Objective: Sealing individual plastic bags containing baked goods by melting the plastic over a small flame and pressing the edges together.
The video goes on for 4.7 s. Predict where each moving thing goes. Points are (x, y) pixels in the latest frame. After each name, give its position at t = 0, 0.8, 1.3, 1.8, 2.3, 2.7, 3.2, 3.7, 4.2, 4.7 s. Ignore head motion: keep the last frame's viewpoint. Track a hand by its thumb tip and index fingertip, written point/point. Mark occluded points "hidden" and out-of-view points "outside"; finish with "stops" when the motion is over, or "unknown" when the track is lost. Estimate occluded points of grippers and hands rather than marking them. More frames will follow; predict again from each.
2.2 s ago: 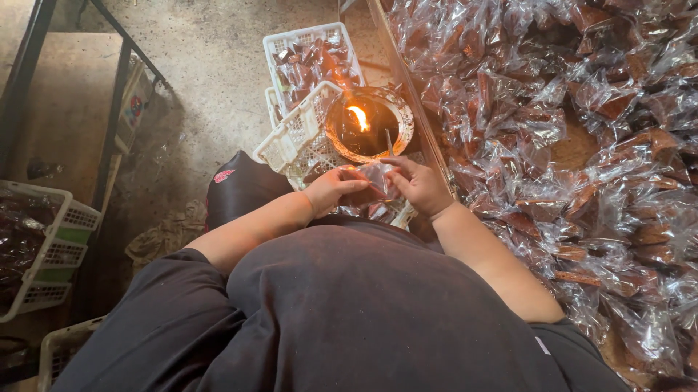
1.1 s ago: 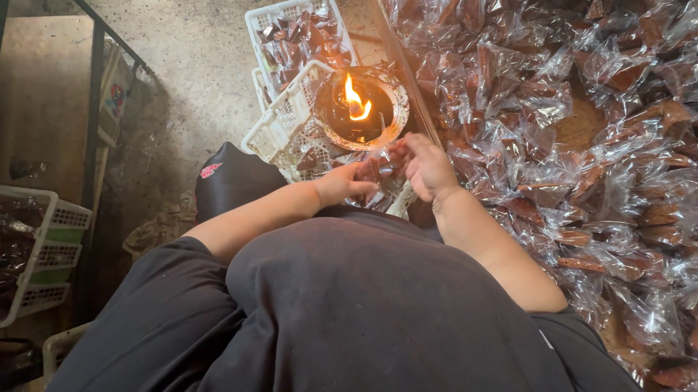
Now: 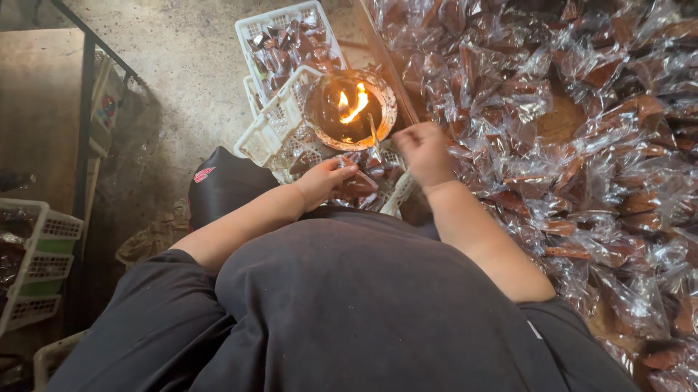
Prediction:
brown cake in clear plastic bag: hidden (354, 146) (354, 170) (364, 173) (363, 179) (361, 175) (343, 155) (357, 164) hidden hidden
brown cake in clear plastic bag: hidden hidden hidden hidden hidden hidden hidden hidden (446, 111) (390, 132)
left hand: (357, 167)/(356, 165) (330, 140)/(353, 163) (346, 175)/(342, 152) (358, 173)/(353, 174) (368, 205)/(367, 171) (371, 197)/(362, 187) (350, 153)/(350, 161) (352, 167)/(344, 146) (353, 175)/(337, 161) (349, 160)/(343, 146)
right hand: (393, 137)/(397, 139) (371, 170)/(363, 165) (381, 176)/(370, 173) (373, 165)/(362, 151) (368, 165)/(372, 171) (361, 169)/(358, 168) (402, 132)/(397, 129) (377, 156)/(375, 160) (425, 131)/(438, 124) (401, 139)/(404, 113)

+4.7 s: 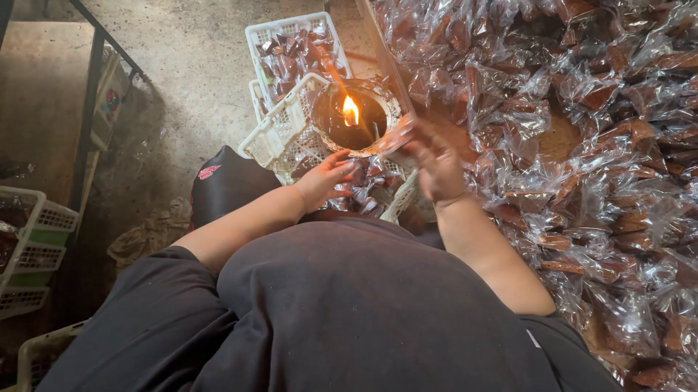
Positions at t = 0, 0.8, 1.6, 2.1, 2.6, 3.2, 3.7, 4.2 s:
brown cake in clear plastic bag: (397, 139) (362, 173) (359, 172) (349, 159) (372, 172) hidden hidden hidden
brown cake in clear plastic bag: hidden hidden hidden hidden hidden hidden (395, 149) (360, 169)
left hand: (354, 165)/(348, 152) (359, 176)/(357, 170) (347, 165)/(341, 158) (359, 158)/(361, 161) (372, 191)/(366, 189) (355, 172)/(329, 162) (364, 184)/(353, 150) (362, 173)/(359, 157)
right hand: (408, 146)/(412, 122) (373, 170)/(366, 158) (376, 165)/(376, 170) (405, 142)/(405, 141) (384, 157)/(384, 158) (436, 150)/(443, 139) (422, 130)/(411, 142) (372, 168)/(368, 143)

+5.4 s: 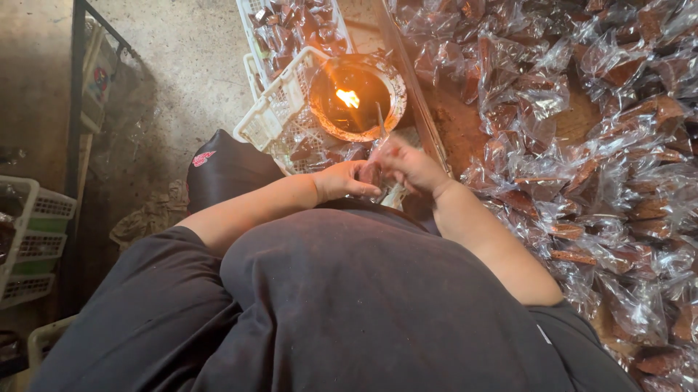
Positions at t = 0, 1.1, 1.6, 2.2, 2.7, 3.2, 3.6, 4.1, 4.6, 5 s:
brown cake in clear plastic bag: hidden hidden hidden (465, 124) (365, 155) (359, 158) (361, 145) (372, 152) (369, 172) hidden
left hand: (382, 198)/(374, 189) (372, 158)/(364, 142) (356, 160)/(342, 148) (361, 168)/(357, 154) (360, 162)/(359, 150) (348, 151)/(339, 136) (374, 171)/(365, 169) (378, 177)/(373, 177) (367, 163)/(365, 157) (354, 170)/(348, 160)
right hand: (375, 160)/(381, 155) (387, 145)/(385, 146) (449, 115)/(464, 102) (459, 102)/(470, 94) (381, 157)/(405, 108) (384, 148)/(382, 152) (416, 123)/(414, 122) (387, 145)/(384, 145) (380, 154)/(379, 159) (466, 132)/(498, 104)

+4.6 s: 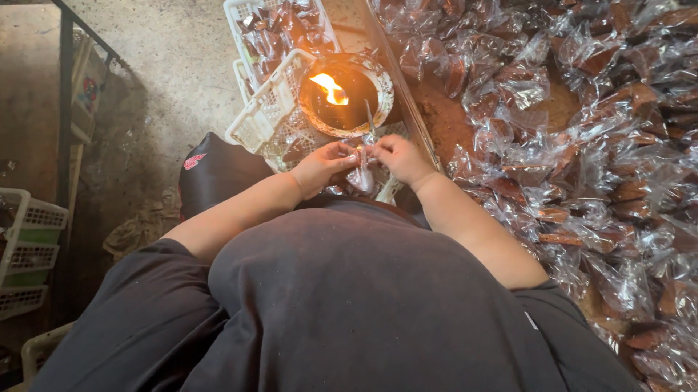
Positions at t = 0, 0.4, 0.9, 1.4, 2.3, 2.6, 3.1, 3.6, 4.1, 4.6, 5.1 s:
brown cake in clear plastic bag: hidden hidden (455, 126) (350, 150) (361, 159) (364, 164) (355, 163) (342, 141) (365, 156) (344, 162) hidden
left hand: (359, 161)/(357, 155) (347, 169)/(341, 159) (346, 169)/(344, 164) (350, 153)/(353, 143) (353, 162)/(352, 154) (352, 164)/(350, 161) (347, 158)/(345, 144) (348, 134)/(354, 146) (362, 167)/(360, 151) (344, 162)/(322, 149) (353, 163)/(349, 148)
right hand: (371, 152)/(371, 156) (454, 127)/(484, 99) (438, 130)/(450, 120) (357, 168)/(359, 130) (374, 144)/(370, 142) (371, 150)/(379, 116) (366, 156)/(369, 167) (397, 123)/(394, 123) (377, 140)/(376, 141) (431, 125)/(439, 121) (469, 102)/(483, 83)

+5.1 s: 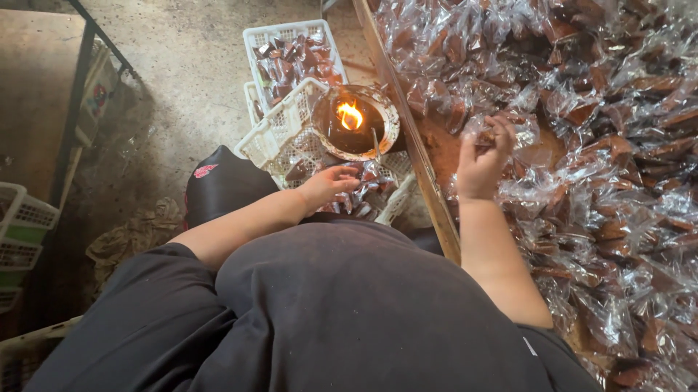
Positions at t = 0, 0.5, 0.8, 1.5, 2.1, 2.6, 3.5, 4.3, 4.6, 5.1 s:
brown cake in clear plastic bag: (483, 136) (359, 175) (357, 192) (366, 174) (366, 183) (347, 159) (353, 185) hidden hidden hidden
left hand: (358, 183)/(354, 169) (361, 184)/(353, 167) (361, 163)/(347, 199) (363, 182)/(357, 168) (367, 210)/(362, 180) (353, 158)/(360, 168) (360, 181)/(356, 171) (340, 156)/(344, 173) (357, 182)/(359, 161) (359, 175)/(353, 175)
right hand: (469, 135)/(483, 119) (377, 182)/(375, 180) (361, 199)/(359, 174) (378, 172)/(393, 139) (385, 167)/(389, 169) (404, 150)/(404, 146) (427, 149)/(430, 153) (383, 182)/(383, 176) (380, 176)/(381, 169) (383, 171)/(395, 135)

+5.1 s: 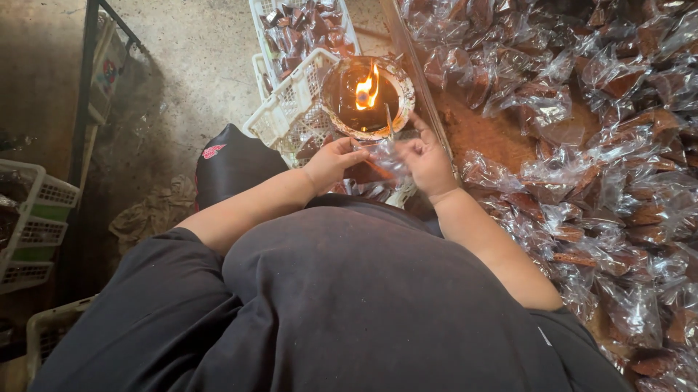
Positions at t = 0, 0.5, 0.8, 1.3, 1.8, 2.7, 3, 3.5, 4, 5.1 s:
brown cake in clear plastic bag: (381, 161) (374, 161) (380, 140) (378, 139) (382, 164) hidden hidden hidden hidden hidden
brown cake in clear plastic bag: (487, 174) (487, 174) (487, 174) (487, 174) (487, 174) (387, 170) (387, 164) (374, 154) (383, 156) (390, 161)
left hand: (370, 153)/(364, 153) (369, 164)/(373, 144) (379, 164)/(373, 160) (380, 159)/(379, 161) (382, 168)/(378, 157) (382, 170)/(384, 146) (372, 164)/(369, 147) (355, 143)/(349, 146) (382, 188)/(379, 168) (384, 183)/(387, 161)
right hand: (395, 150)/(409, 110) (393, 147)/(396, 160) (426, 125)/(421, 128) (397, 140)/(391, 132) (387, 157)/(392, 162) (396, 168)/(391, 149) (395, 166)/(421, 115) (395, 151)/(399, 157) (418, 134)/(415, 131) (404, 144)/(399, 146)

